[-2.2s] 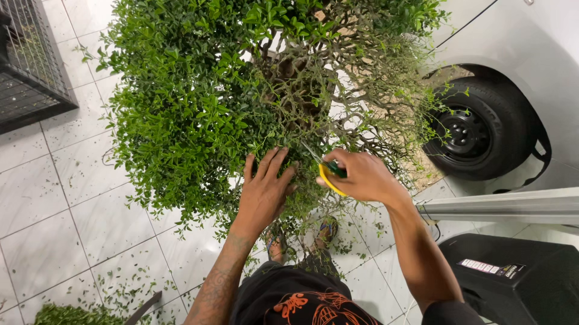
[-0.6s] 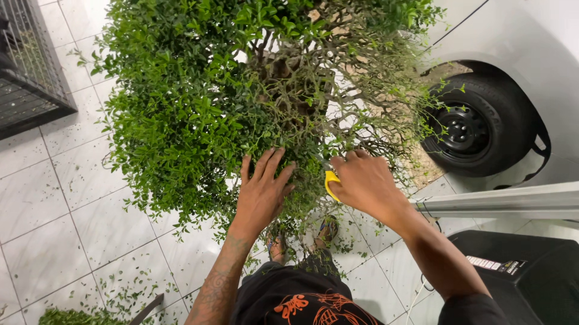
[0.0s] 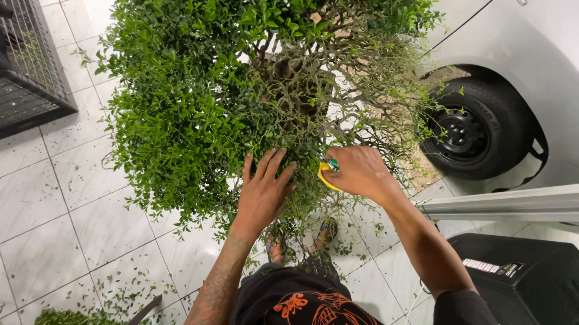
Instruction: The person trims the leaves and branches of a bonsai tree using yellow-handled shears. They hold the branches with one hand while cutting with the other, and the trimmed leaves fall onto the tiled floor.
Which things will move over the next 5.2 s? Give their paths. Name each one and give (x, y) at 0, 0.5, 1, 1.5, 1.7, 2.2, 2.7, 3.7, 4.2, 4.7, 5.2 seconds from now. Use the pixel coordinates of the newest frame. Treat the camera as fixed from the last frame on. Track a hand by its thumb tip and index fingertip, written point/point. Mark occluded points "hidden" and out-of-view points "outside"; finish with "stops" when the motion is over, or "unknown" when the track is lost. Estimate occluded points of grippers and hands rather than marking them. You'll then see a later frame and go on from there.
yellow and green handled shears: (327, 170) (331, 166) (325, 159) (335, 176) (332, 176) (328, 178) (327, 174) (330, 173) (336, 175) (347, 179) (344, 179)
left hand: (295, 183)/(295, 166) (295, 184)/(295, 166) (295, 183)/(295, 166) (295, 184)/(295, 165) (294, 184)/(294, 164) (294, 188)/(296, 161) (300, 185)/(293, 162) (299, 183)/(292, 160) (304, 184)/(298, 152) (305, 184)/(294, 158) (303, 184)/(294, 159)
right hand: (328, 175)/(330, 163) (341, 176)/(339, 160) (346, 169)/(336, 161) (343, 187)/(345, 168) (338, 186)/(339, 168) (331, 187)/(334, 170) (332, 183)/(330, 167) (336, 180)/(333, 169) (340, 185)/(339, 169) (345, 182)/(352, 167) (343, 183)/(349, 168)

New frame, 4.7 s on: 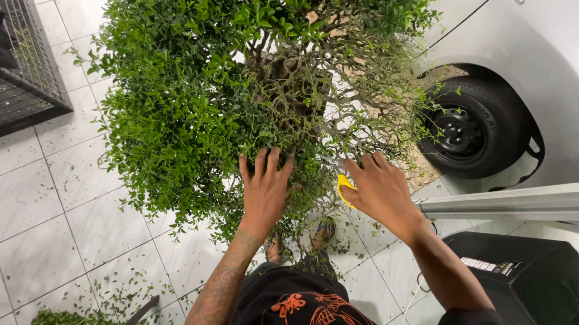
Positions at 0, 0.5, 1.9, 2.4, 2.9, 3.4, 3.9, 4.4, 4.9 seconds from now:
yellow and green handled shears: (343, 181) (340, 180) (332, 171) (331, 168) (358, 161) (385, 180) (408, 189) (382, 188) (352, 184)
left hand: (300, 185)/(290, 159) (299, 185)/(289, 160) (296, 185)/(289, 160) (295, 186)/(289, 161) (300, 185)/(292, 155) (331, 178)/(327, 169) (330, 159)/(322, 151) (316, 166)/(312, 153) (315, 163)/(311, 160)
right hand: (341, 184)/(348, 168) (338, 184)/(345, 169) (333, 178)/(335, 162) (336, 177)/(337, 166) (366, 167)/(353, 154) (388, 189)/(373, 170) (406, 203)/(393, 179) (388, 199)/(377, 178) (359, 196)/(348, 178)

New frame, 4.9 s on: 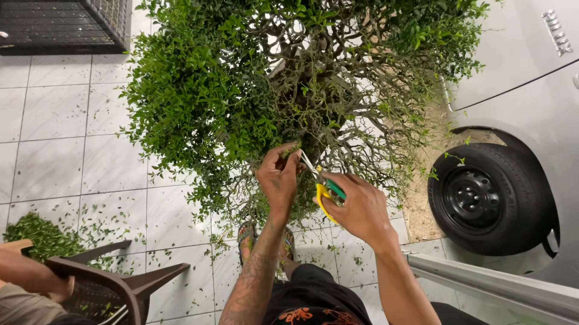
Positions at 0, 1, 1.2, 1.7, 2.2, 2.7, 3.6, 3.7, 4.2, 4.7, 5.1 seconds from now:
yellow and green handled shears: (323, 184) (321, 187) (319, 185) (319, 185) (320, 179) (324, 181) (323, 179) (323, 178) (332, 174) (339, 167) (336, 154)
left hand: (295, 151)/(293, 147) (300, 149)/(290, 136) (297, 148)/(289, 135) (300, 148)/(292, 135) (303, 153)/(294, 136) (302, 154)/(294, 136) (290, 155)/(291, 155) (294, 157)/(293, 156) (306, 165)/(308, 162) (311, 166)/(318, 165) (312, 167)/(320, 165)
right hand: (325, 197)/(322, 177) (318, 204)/(313, 182) (318, 199)/(312, 180) (319, 200)/(311, 182) (323, 193)/(321, 174) (330, 190)/(320, 173) (324, 190)/(324, 173) (324, 188)/(324, 172) (336, 186)/(336, 169) (349, 174)/(345, 163) (339, 163)/(350, 160)

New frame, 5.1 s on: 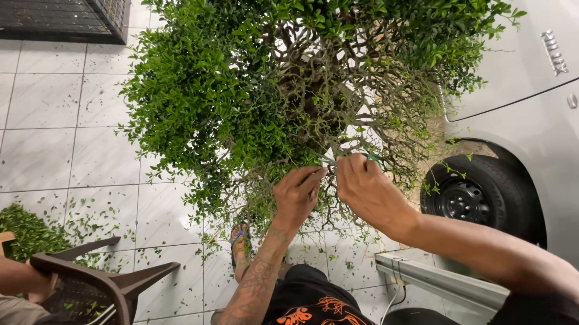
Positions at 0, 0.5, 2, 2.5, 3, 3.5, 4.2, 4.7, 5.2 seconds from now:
yellow and green handled shears: (344, 164) (340, 162) (343, 161) (336, 159) (330, 156) (333, 149) stops
right hand: (347, 174)/(357, 171) (341, 174)/(355, 170) (344, 179)/(352, 170) (343, 167)/(351, 160) (339, 164)/(348, 159) (337, 159)/(351, 152) (340, 165)/(352, 155) (344, 164)/(352, 157) (344, 161)/(351, 157)

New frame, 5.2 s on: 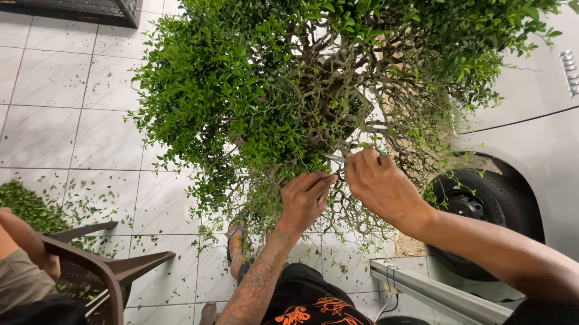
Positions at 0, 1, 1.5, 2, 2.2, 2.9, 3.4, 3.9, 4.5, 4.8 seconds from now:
yellow and green handled shears: (349, 160) (348, 158) (346, 156) (345, 157) (344, 157) (340, 157) (341, 155) (351, 202) (337, 190) (333, 189)
left hand: (332, 179)/(334, 181) (329, 179)/(333, 181) (326, 179)/(333, 183) (326, 180)/(334, 182) (326, 180)/(333, 183) (325, 180)/(333, 183) (327, 181)/(334, 180) (319, 168)/(310, 161) (318, 164)/(317, 161) (312, 160)/(311, 159)
right hand: (359, 169)/(365, 166) (352, 173)/(361, 164) (343, 170)/(355, 160) (344, 170)/(353, 161) (345, 171)/(354, 162) (343, 169)/(355, 163) (348, 169)/(355, 159) (354, 217)/(355, 188) (334, 201)/(340, 185) (332, 200)/(337, 184)

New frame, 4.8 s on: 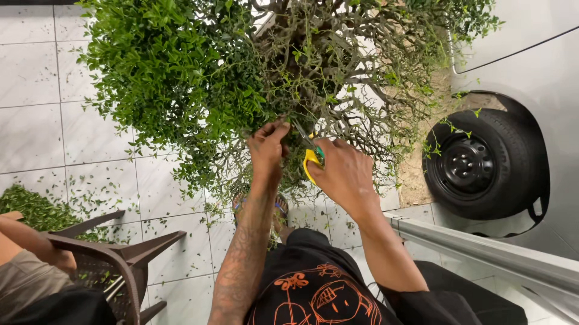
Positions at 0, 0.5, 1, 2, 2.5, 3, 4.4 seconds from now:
left hand: (288, 124)/(287, 123) (286, 123)/(287, 131) (288, 124)/(284, 138) (289, 129)/(288, 127) stops
right hand: (311, 165)/(316, 146) (308, 161)/(313, 144) (310, 163)/(313, 145) (314, 163)/(319, 145) (314, 156)/(315, 139) (321, 148)/(316, 137) (321, 164)/(320, 146)

